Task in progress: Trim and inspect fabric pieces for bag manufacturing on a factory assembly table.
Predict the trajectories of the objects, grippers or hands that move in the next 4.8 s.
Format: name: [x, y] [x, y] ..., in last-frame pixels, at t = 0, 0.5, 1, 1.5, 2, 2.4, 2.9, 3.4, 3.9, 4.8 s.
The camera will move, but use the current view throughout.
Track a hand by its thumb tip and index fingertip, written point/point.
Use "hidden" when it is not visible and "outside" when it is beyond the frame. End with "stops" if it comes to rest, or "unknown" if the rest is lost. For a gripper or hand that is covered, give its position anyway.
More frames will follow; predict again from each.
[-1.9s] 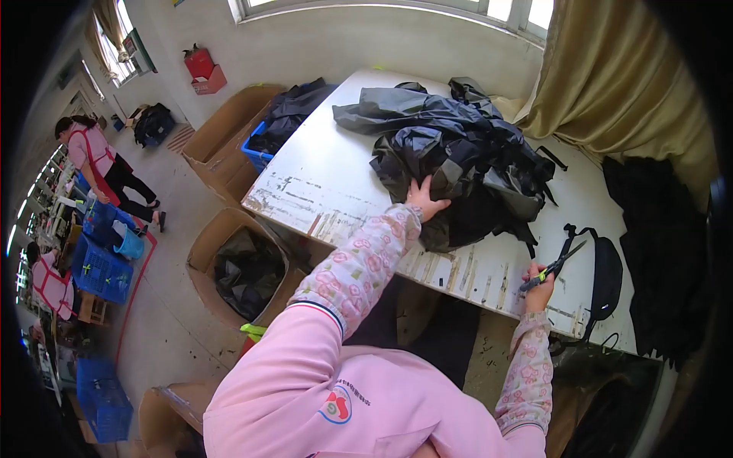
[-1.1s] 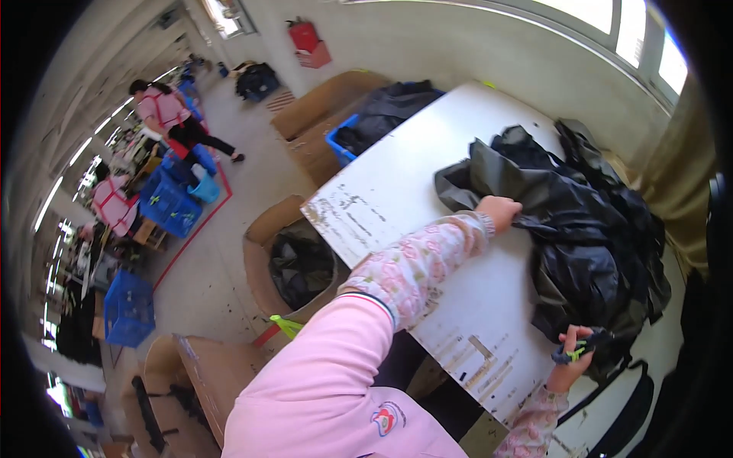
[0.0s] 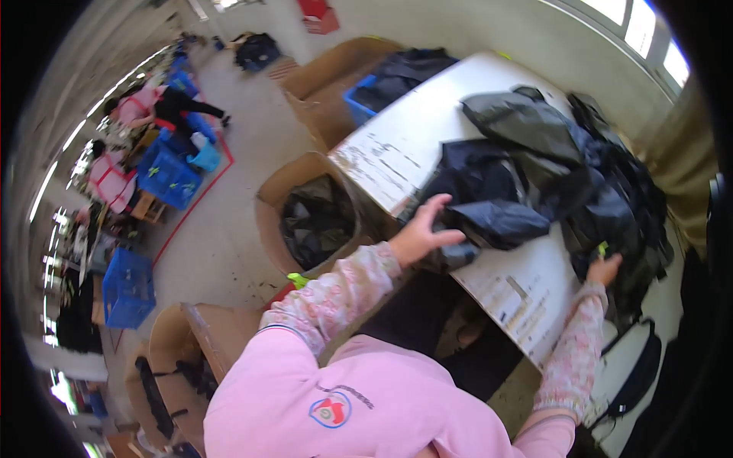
black scissors with a neon-green tag: [602, 252] [580, 280] [639, 289] [620, 262] [594, 364] [575, 366] [542, 323] [562, 325] [514, 311] [505, 300]
olive and black bag piece: [498, 197] [508, 183] [557, 187] [489, 235] [521, 324] [511, 321] [481, 300] [490, 307] [475, 305] [466, 309]
left hand: [459, 236]/[449, 198] [537, 150]/[540, 143] [487, 58]/[556, 81] [429, 140]/[435, 138] [476, 207]/[481, 187] [514, 323]/[525, 313] [447, 252]/[453, 238] [457, 265]/[455, 252] [457, 281]/[465, 268] [463, 290]/[473, 279]
right hand: [602, 253]/[615, 255] [574, 258]/[584, 256] [604, 258]/[627, 262] [606, 263]/[624, 262] [568, 364]/[586, 363] [551, 376]/[566, 376] [533, 337]/[546, 328] [553, 343]/[561, 334] [510, 337]/[538, 320] [505, 326]/[530, 314]

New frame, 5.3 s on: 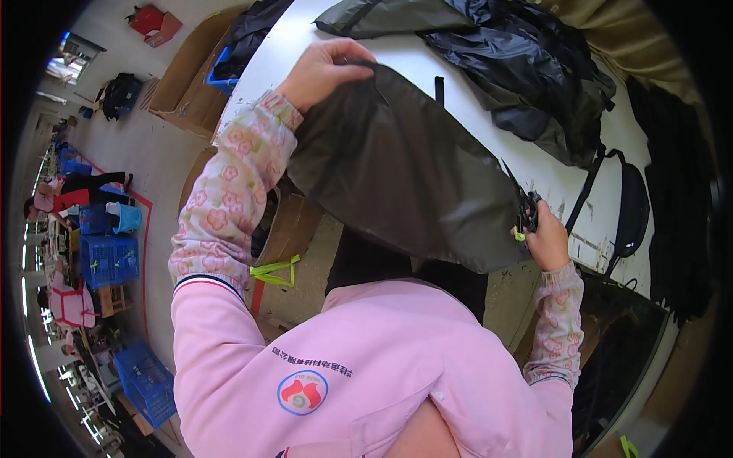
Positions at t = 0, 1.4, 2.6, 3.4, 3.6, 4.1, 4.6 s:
black scissors with a neon-green tag: [526, 204] [453, 238] [525, 189] [441, 85] [380, 80] [504, 138] [523, 162]
olive and black bag piece: [407, 172] [377, 156] hidden hidden hidden hidden hidden
olive and black bag piece: [389, 16] [389, 16] [418, 11] [360, 132] [356, 145] [394, 158] [411, 161]
left hand: [366, 73]/[371, 63] [288, 173]/[286, 176] outside [284, 155]/[282, 135] [302, 163]/[302, 141] [316, 160]/[314, 140] [346, 150]/[340, 143]
right hand: [521, 228]/[536, 214] [447, 250]/[460, 236] [502, 198]/[517, 197] [424, 99]/[435, 84] [393, 96]/[396, 79] [495, 154]/[501, 144] [520, 179]/[525, 168]

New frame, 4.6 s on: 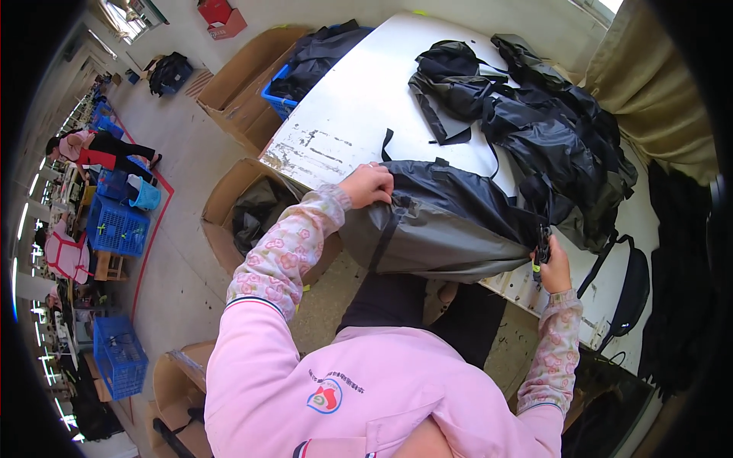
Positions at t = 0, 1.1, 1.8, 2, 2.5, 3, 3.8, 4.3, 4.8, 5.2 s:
black scissors with a neon-green tag: [543, 240] [470, 222] [461, 223] [463, 225] [530, 223] [534, 224] [476, 206] [479, 212] [511, 260] [503, 257]
olive and black bag piece: [441, 221] [433, 234] [428, 235] [430, 237] [424, 197] [431, 204] [428, 215] [432, 223] [437, 199] [430, 196]
left hand: [387, 201]/[383, 193] [415, 212]/[416, 196] [416, 215]/[418, 201] [417, 217]/[422, 203] [403, 101]/[396, 82] [355, 232]/[376, 217] [423, 208]/[431, 196] [423, 215]/[428, 203] [348, 149]/[349, 143] [334, 143]/[335, 137]
right hand: [537, 256]/[543, 246] [470, 251]/[497, 230] [462, 246]/[484, 228] [471, 247]/[485, 231] [520, 233]/[535, 229] [526, 231]/[539, 227] [488, 228]/[510, 206] [488, 236]/[508, 218] [500, 272]/[513, 264] [494, 268]/[508, 261]

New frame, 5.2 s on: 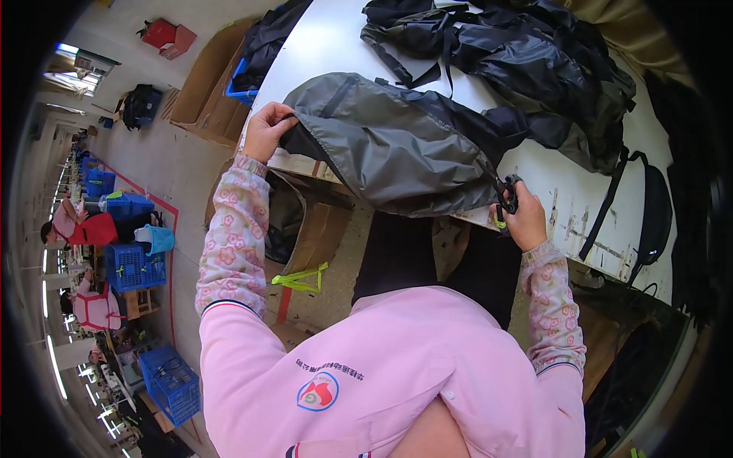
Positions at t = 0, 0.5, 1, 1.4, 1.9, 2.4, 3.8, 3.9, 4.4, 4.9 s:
black scissors with a neon-green tag: [505, 194] [530, 152] [385, 68] [510, 199] [603, 270] [559, 203] [557, 198] [548, 203] [575, 220] [547, 207]
olive and black bag piece: [395, 147] [287, 167] [254, 203] stops
olive and black bag piece: [407, 29] [407, 29] [410, 22] [430, 104] [452, 136] [485, 176] [451, 213] [449, 216] [455, 205] [468, 201]
left hand: [295, 121]/[294, 115] [175, 196]/[172, 194] [264, 228]/[263, 220] [355, 137]/[357, 92] [341, 86]/[354, 75] [411, 180]/[398, 155] [312, 203]/[309, 177] [320, 202]/[318, 179] [347, 170]/[340, 167] [389, 187]/[388, 169]
right hand: [498, 208]/[511, 197] [513, 159]/[532, 157] [403, 81]/[406, 73] [497, 217]/[502, 205] [591, 278]/[598, 273] [544, 212]/[557, 202] [550, 207]/[557, 197] [547, 214]/[552, 202] [558, 226]/[570, 217] [545, 219]/[550, 209]

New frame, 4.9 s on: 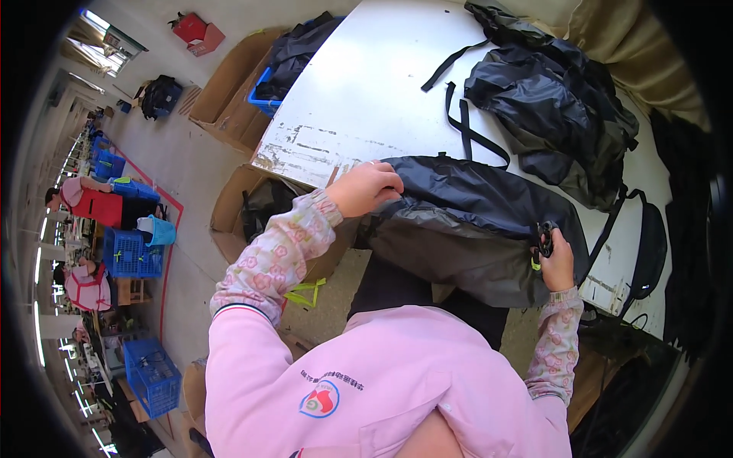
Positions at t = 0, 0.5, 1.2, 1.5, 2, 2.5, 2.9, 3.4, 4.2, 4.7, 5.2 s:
black scissors with a neon-green tag: [544, 239] [545, 238] [540, 224] [473, 207] [464, 207] [470, 213] [470, 219] [549, 246] [608, 169] [551, 279] [531, 266]
olive and black bag piece: [470, 229] [471, 229] [475, 236] [463, 246] [461, 246] [463, 246] [462, 248] [454, 231] [472, 184] [469, 202] [467, 199]
left hand: [397, 209]/[397, 192] [394, 209]/[391, 201] [404, 218]/[406, 200] [418, 220]/[419, 203] [421, 225]/[424, 209] [418, 230]/[426, 209] [419, 234]/[429, 216] [388, 184]/[392, 173] [397, 73]/[390, 55] [369, 192]/[353, 195] [389, 192]/[395, 187]
right hand: [541, 251]/[547, 241] [540, 251]/[547, 240] [525, 233]/[546, 223] [480, 236]/[506, 207] [477, 233]/[497, 208] [480, 245]/[504, 217] [476, 252]/[501, 223] [541, 259]/[554, 248] [596, 177]/[607, 173] [534, 284]/[552, 278] [527, 273]/[535, 264]

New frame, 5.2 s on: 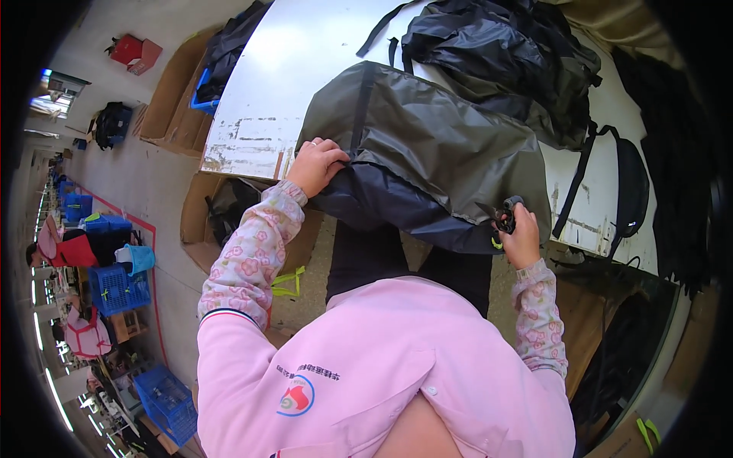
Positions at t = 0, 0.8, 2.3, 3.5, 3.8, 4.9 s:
black scissors with a neon-green tag: [505, 218] [498, 189] [541, 72] [645, 69] [530, 116] [543, 144]
olive and black bag piece: [424, 158] [409, 173] [200, 204] [250, 261] [250, 261] hidden
olive and black bag piece: [504, 63] [504, 63] [494, 47] [448, 138] [380, 189] [400, 188]
left hand: [340, 167]/[344, 161] [347, 186]/[356, 171] [136, 260]/[131, 258] [288, 131]/[304, 103] [280, 150]/[274, 132] [316, 167]/[311, 160]
right hand: [502, 225]/[509, 214] [483, 207]/[503, 176] [528, 75]/[545, 74] [646, 82]/[651, 79] [513, 127]/[529, 116] [523, 162]/[531, 159]

